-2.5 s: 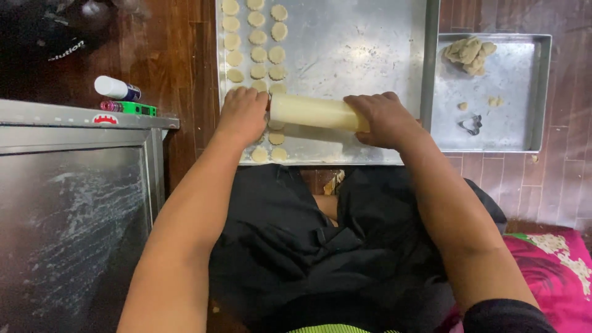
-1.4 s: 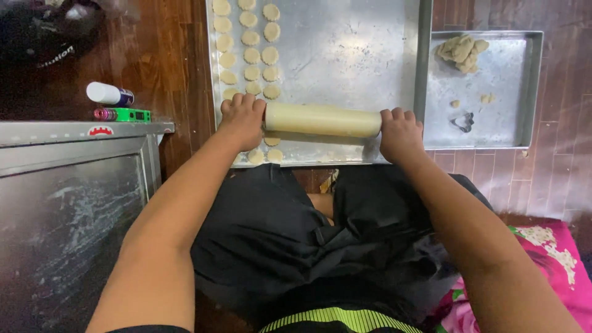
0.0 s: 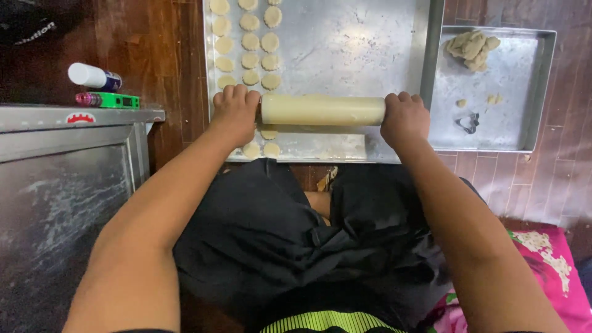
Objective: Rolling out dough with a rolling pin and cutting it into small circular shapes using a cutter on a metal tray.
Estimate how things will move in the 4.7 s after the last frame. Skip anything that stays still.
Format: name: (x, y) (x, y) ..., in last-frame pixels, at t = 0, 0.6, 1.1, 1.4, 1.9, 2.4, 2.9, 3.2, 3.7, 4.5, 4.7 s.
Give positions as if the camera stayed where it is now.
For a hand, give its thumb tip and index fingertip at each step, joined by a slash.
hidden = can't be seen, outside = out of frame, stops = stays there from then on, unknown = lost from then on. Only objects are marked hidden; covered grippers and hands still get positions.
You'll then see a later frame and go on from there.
cream rolling pin with wooden handles: (323, 111) (323, 110) (324, 114) (326, 110) (328, 96) (329, 90) (327, 110) (325, 118) (328, 119) (329, 86) (328, 91)
flattened piece of dough: hidden hidden (325, 95) (325, 94) (321, 114) (326, 111) (326, 94) (326, 100) (328, 102) (325, 105) (325, 110)
left hand: (250, 120)/(251, 105) (250, 121)/(253, 103) (249, 130)/(252, 109) (250, 119)/(255, 106) (247, 100)/(254, 85) (249, 100)/(256, 79) (251, 124)/(254, 109) (249, 130)/(252, 114) (254, 119)/(255, 116) (253, 88)/(257, 72) (249, 99)/(255, 80)
right hand: (391, 118)/(392, 110) (392, 123)/(392, 108) (392, 128)/(392, 111) (397, 120)/(396, 106) (402, 103)/(398, 91) (405, 105)/(400, 86) (398, 129)/(396, 111) (394, 133)/(395, 116) (394, 128)/(396, 119) (400, 101)/(398, 86) (398, 104)/(397, 88)

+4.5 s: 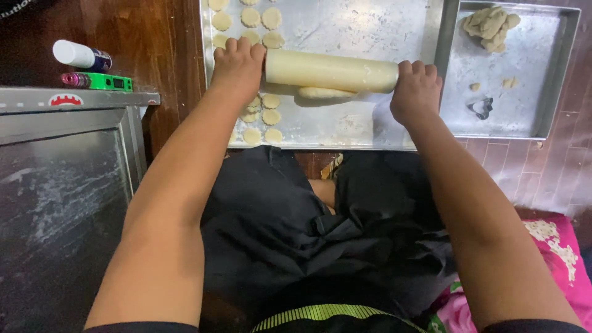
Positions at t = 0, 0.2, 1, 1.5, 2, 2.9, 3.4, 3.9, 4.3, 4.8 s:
cream rolling pin with wooden handles: (331, 71) (330, 77) (327, 112) (331, 92) (332, 67) (329, 109) (331, 74) (330, 56) (332, 65) (330, 93)
flattened piece of dough: (327, 92) (326, 97) (328, 92) (329, 74) (327, 88) (330, 90) (325, 95) (329, 75) (329, 87) (320, 113)
left hand: (250, 72)/(254, 55) (246, 85)/(252, 64) (250, 107)/(252, 101) (249, 91)/(252, 78) (247, 68)/(254, 48) (254, 100)/(253, 99) (244, 83)/(251, 59) (248, 57)/(251, 37) (246, 74)/(253, 49) (245, 106)/(251, 82)
right hand: (406, 89)/(404, 73) (404, 92)/(403, 75) (392, 124)/(395, 113) (406, 109)/(402, 93) (406, 88)/(404, 69) (398, 125)/(399, 111) (408, 92)/(404, 72) (407, 74)/(405, 53) (405, 79)/(404, 60) (407, 108)/(404, 90)

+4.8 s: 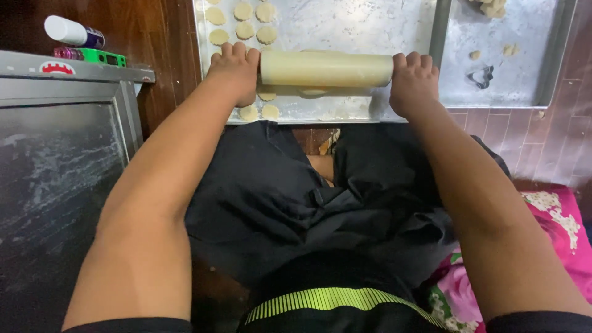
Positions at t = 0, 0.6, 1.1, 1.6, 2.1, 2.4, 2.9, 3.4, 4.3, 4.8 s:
cream rolling pin with wooden handles: (326, 69) (325, 98) (325, 88) (327, 66) (326, 32) (326, 18) (326, 30) (326, 63) (325, 39) outside
flattened piece of dough: (316, 91) (325, 79) (325, 68) (324, 46) (323, 55) (326, 31) (324, 53) (325, 43) (320, 61) (357, 18)
left hand: (241, 85)/(246, 61) (254, 112)/(250, 94) (247, 87)/(248, 76) (240, 73)/(246, 56) (234, 48)/(244, 22) (233, 29)/(246, 6) (243, 38)/(246, 17) (246, 65)/(247, 50) (244, 40)/(250, 32) (252, 50)/(248, 22)
right hand: (404, 83)/(401, 64) (392, 105)/(394, 89) (401, 94)/(399, 81) (408, 73)/(402, 58) (407, 42)/(402, 23) (405, 30)/(404, 11) (403, 40)/(400, 20) (402, 76)/(398, 61) (400, 52)/(395, 34) (374, 23)/(385, 19)

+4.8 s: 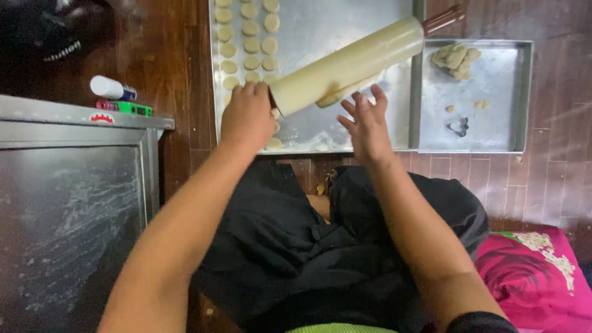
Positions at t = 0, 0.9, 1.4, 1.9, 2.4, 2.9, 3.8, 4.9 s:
cream rolling pin with wooden handles: (348, 67) (294, 34) (291, 45) (295, 44) (322, 50) (336, 105) (336, 85) (340, 106)
flattened piece of dough: (350, 90) (352, 95) (349, 76) (334, 72) (332, 95) (332, 95) (334, 102) (337, 91)
left hand: (264, 115)/(261, 94) (275, 121)/(275, 118) (281, 118)/(280, 113) (282, 120)/(284, 113) (245, 100)/(244, 95) (268, 113)/(269, 107) (265, 94)/(269, 70) (276, 132)/(273, 103)
right hand: (364, 94)/(375, 87) (363, 94)/(360, 96) (356, 87)/(361, 71) (346, 76)/(341, 67) (400, 72)/(426, 34) (399, 115)/(400, 103) (403, 85)/(397, 75) (392, 139)/(403, 93)

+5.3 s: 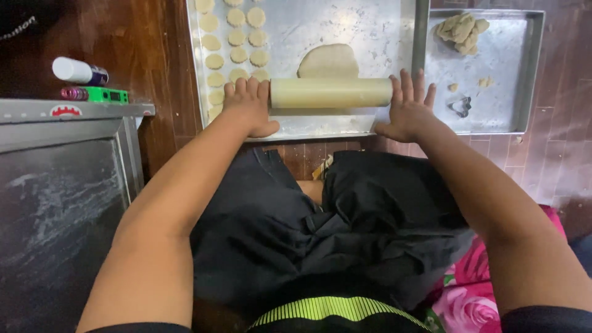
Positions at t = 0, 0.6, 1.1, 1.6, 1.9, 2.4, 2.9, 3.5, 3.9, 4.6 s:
cream rolling pin with wooden handles: (331, 93) (327, 84) (327, 72) (325, 64) (325, 58) (323, 54) (321, 49) (330, 64) (330, 69) (331, 77)
left hand: (277, 123)/(261, 82) (282, 100)/(259, 69) (283, 68)/(259, 43) (282, 50)/(256, 27) (276, 39)/(257, 15) unknown
right hand: (375, 127)/(396, 77) (365, 96)/(392, 69) (368, 66)/(392, 55) (367, 50)/(386, 49) (369, 36)/(385, 32) unknown

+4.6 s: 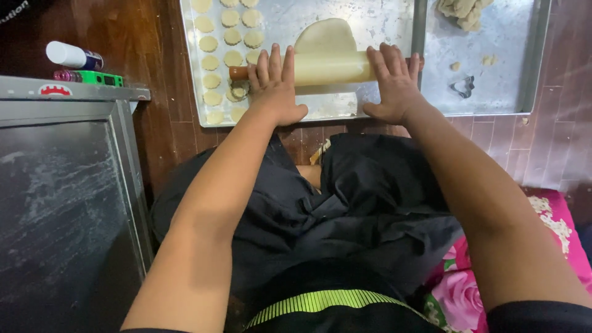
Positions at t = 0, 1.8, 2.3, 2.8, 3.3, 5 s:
cream rolling pin with wooden handles: (327, 68) (320, 30) (321, 41) (323, 57) (321, 71) (321, 30)
left hand: (298, 109)/(286, 49) outside (307, 25)/(289, 7) (311, 59)/(295, 41) (312, 96)/(293, 58) outside
right hand: (369, 106)/(372, 49) outside (355, 13)/(361, 26) (355, 48)/(360, 37) (349, 85)/(363, 51) unknown

